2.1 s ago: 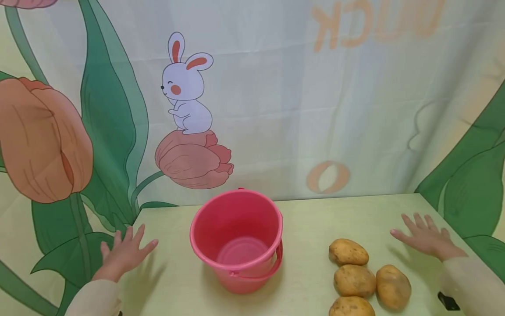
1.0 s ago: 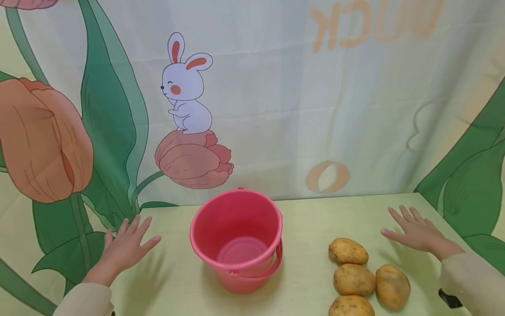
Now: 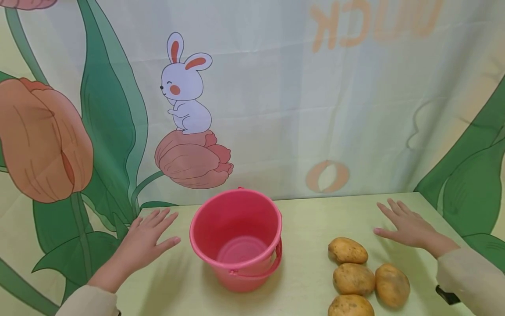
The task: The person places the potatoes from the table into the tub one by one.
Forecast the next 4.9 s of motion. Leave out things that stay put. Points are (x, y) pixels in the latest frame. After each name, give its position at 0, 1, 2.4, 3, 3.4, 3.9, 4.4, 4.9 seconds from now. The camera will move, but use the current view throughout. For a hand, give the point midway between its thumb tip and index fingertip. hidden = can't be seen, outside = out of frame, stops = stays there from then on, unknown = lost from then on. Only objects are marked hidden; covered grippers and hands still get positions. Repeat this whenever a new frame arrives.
left hand: (185, 221) (201, 238) (206, 248) stops
right hand: (367, 212) (358, 216) (343, 225) (340, 234) (341, 237) stops

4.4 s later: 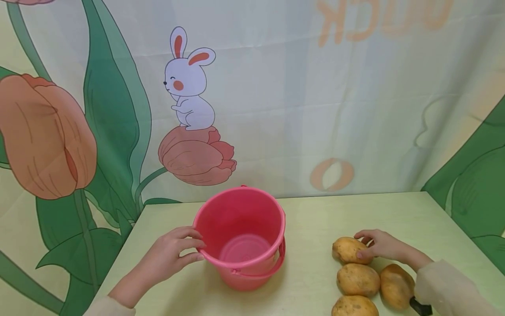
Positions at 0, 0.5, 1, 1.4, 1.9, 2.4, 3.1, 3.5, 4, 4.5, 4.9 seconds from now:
oblong yellow potato: (353, 250) (354, 249) (355, 244) (353, 243) (350, 237) (347, 235) (337, 234) (332, 229) (330, 224) (326, 215) (322, 210)
right hand: (347, 239) (347, 238) (347, 233) (347, 232) (344, 227) (341, 225) (333, 223) (329, 218) (326, 214) (324, 206) (319, 201)

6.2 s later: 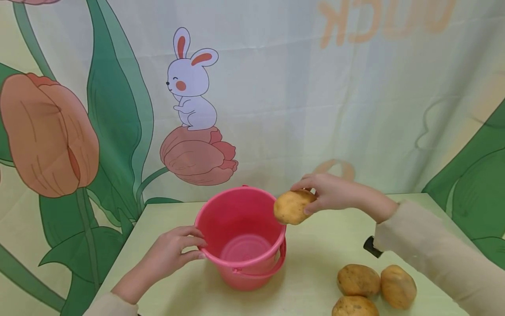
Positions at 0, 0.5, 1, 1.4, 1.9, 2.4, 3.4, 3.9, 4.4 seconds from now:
oblong yellow potato: (295, 207) (284, 208) (276, 211) (269, 215) (261, 222) (255, 229) (248, 243) (247, 246) (247, 248)
right hand: (294, 198) (283, 200) (275, 203) (269, 207) (261, 213) (256, 221) (248, 234) (247, 238) (246, 240)

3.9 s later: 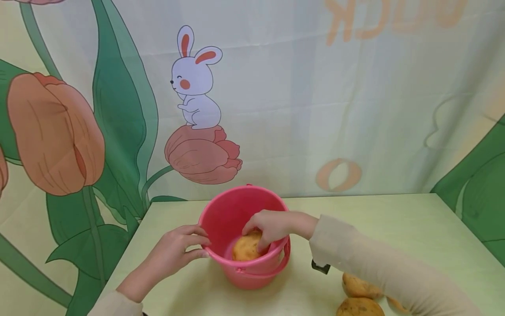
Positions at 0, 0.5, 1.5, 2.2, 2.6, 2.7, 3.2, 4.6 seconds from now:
right hand: (250, 238) (249, 240) (252, 243) (252, 238) (254, 237) (254, 236) (258, 234) (273, 226)

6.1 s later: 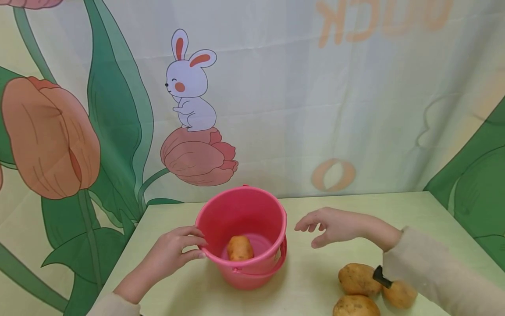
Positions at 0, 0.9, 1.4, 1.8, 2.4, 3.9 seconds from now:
right hand: (299, 232) (315, 244) (326, 251) (332, 254) (342, 258) (353, 259)

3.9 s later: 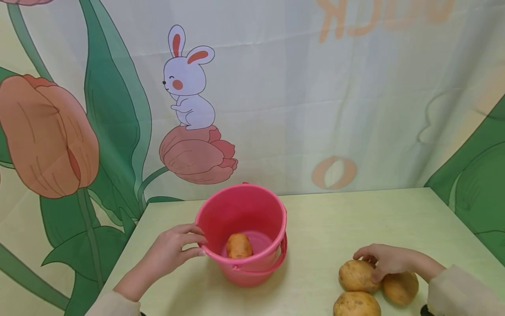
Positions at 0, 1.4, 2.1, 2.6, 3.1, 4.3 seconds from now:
yellow potato with dark patches: (360, 276) (353, 261) (347, 244) (344, 231) (340, 224) (325, 212)
right hand: (354, 261) (347, 248) (343, 230) (340, 219) (337, 214) (324, 200)

